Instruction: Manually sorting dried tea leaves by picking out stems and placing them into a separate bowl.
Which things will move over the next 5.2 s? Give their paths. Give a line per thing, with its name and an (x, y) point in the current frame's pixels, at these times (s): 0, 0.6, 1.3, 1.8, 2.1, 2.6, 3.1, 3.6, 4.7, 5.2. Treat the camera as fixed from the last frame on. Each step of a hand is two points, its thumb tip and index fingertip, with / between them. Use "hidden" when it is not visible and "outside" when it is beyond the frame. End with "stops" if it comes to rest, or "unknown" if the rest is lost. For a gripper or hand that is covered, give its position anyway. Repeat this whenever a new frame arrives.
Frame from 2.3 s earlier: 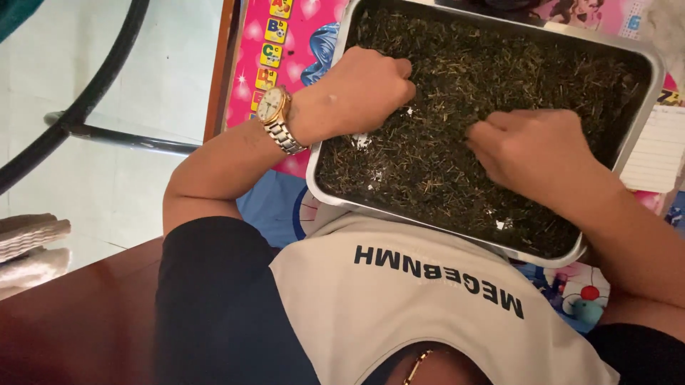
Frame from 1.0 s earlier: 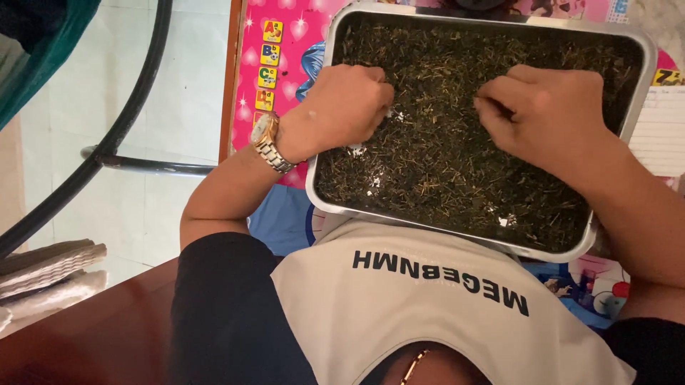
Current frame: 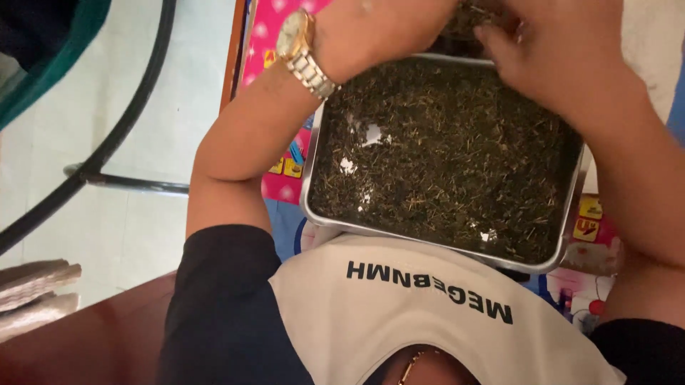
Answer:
left hand: (430, 37)/(421, 42) (400, 98)/(399, 96) (391, 82)/(388, 88) (420, 102)/(421, 97) (406, 129)/(406, 124) (403, 135)/(399, 126) (406, 149)/(410, 142) (403, 117)/(394, 115) (402, 132)/(385, 136) outside
right hand: (490, 28)/(501, 34) (434, 105)/(437, 98) (480, 96)/(478, 90) (462, 126)/(469, 120) (451, 143)/(458, 139) (476, 130)/(484, 124) (478, 152)/(473, 137) (479, 101)/(471, 87) (472, 124)/(474, 114) (465, 133)/(467, 122)

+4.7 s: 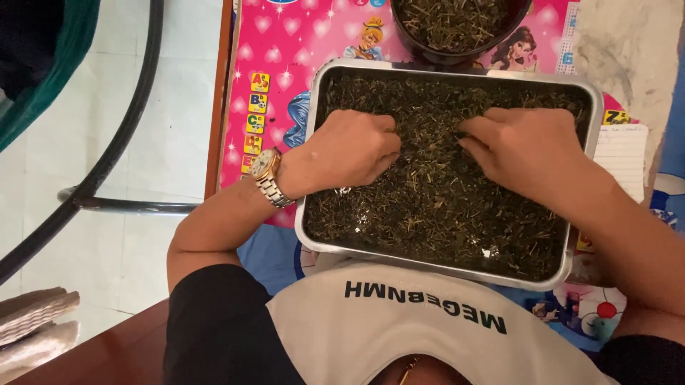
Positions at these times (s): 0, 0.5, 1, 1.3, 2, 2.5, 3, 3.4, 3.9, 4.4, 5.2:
left hand: (393, 149)/(377, 154) (453, 7)/outside (358, 144)/(352, 105) (387, 184)/(390, 171) (383, 171)/(386, 165) (395, 125)/(394, 122) (409, 132)/(406, 129) (407, 130)/(407, 127) (424, 173)/(428, 169) (427, 142)/(423, 140) (403, 94)/(403, 90)
right hand: (465, 138)/(465, 128) (458, 148)/(459, 136) (457, 152)/(465, 150) (455, 155)/(461, 152) (465, 149)/(462, 148) (466, 127)/(466, 118) (469, 130)/(475, 128) (478, 134)/(477, 128) (454, 140)/(449, 130) (459, 132)/(458, 130) (472, 48)/(466, 31)

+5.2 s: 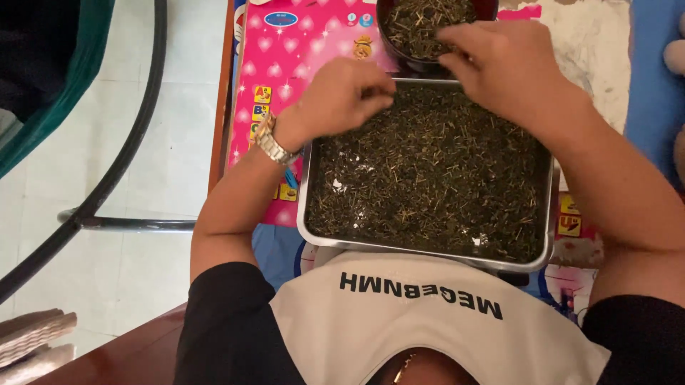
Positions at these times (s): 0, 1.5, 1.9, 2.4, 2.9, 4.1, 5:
metal tray of dried tea leaves: (428, 171) (428, 163) (406, 160) (414, 163) stops
left hand: (391, 100)/(391, 96) (362, 75)/(351, 59) (343, 85)/(333, 77) (356, 86)/(348, 72) (394, 147)/(393, 144) (378, 132)/(378, 132) (397, 113)/(403, 110)
right hand: (449, 58)/(443, 44) (413, 174)/(426, 172) (387, 173)/(399, 169) (423, 148)/(428, 154) (412, 148)/(424, 153) (429, 64)/(423, 43) (441, 138)/(448, 144)

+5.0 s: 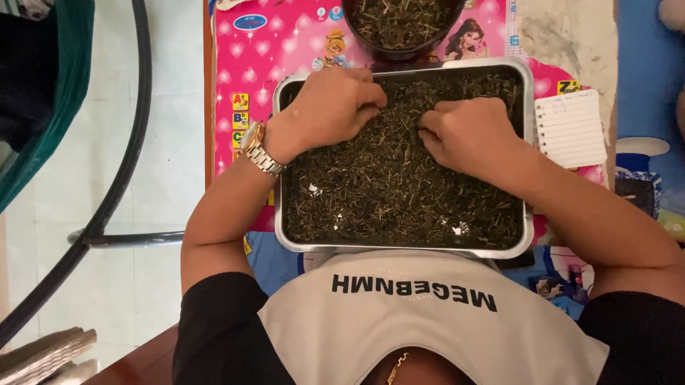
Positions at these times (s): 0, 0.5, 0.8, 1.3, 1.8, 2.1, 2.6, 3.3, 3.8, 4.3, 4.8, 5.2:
left hand: (376, 109)/(382, 105) (393, 125)/(394, 125) (387, 131)/(383, 127) (400, 94)/(401, 93) (371, 53)/(371, 52) (359, 112)/(364, 109) (387, 119)/(390, 111) (375, 98)/(373, 103) (366, 37)/(368, 45) (360, 166)/(364, 143) (383, 163)/(380, 155) (367, 141)/(380, 135)
right hand: (425, 129)/(433, 134) (427, 141)/(432, 136) (424, 134)/(427, 128) (413, 136)/(413, 135) (420, 109)/(418, 114) (398, 38)/(393, 19) (423, 132)/(424, 123) (416, 142)/(418, 143) (420, 84)/(421, 100) (398, 177)/(406, 155) (400, 169)/(412, 166) (405, 167)/(413, 170)

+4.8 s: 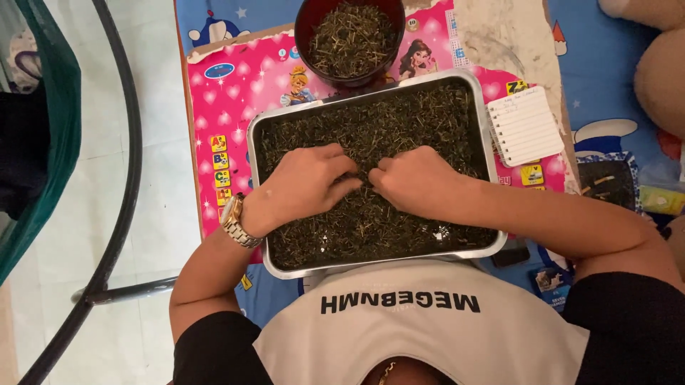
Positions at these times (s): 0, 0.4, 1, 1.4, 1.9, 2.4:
left hand: (355, 182)/(351, 175) (337, 164)/(348, 157) (341, 140)/(348, 131) (327, 17)/(326, 6) (325, 178)/(321, 162) (323, 141)/(330, 138)
right hand: (374, 185)/(385, 180) (377, 182)/(386, 184) (377, 180)/(381, 180) (360, 51)/(352, 20) (401, 140)/(408, 130) (374, 139)/(373, 131)

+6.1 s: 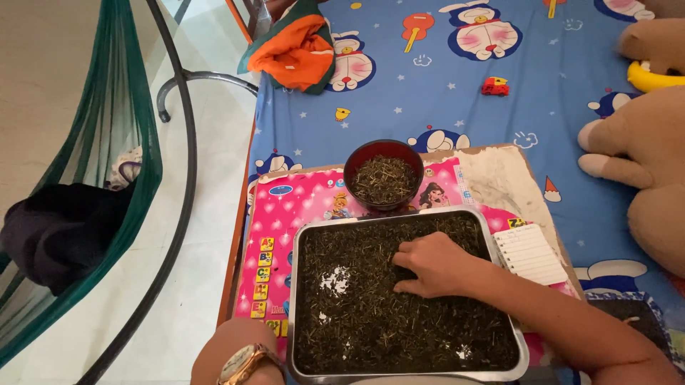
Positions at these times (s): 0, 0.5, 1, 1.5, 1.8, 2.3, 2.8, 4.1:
right hand: (395, 288)/(399, 264) (397, 294)/(397, 265) (395, 287)/(403, 265) (398, 283)/(396, 270) (397, 271)/(399, 272) (409, 256)/(408, 247) (408, 222)/(406, 216) (397, 265)/(398, 262)

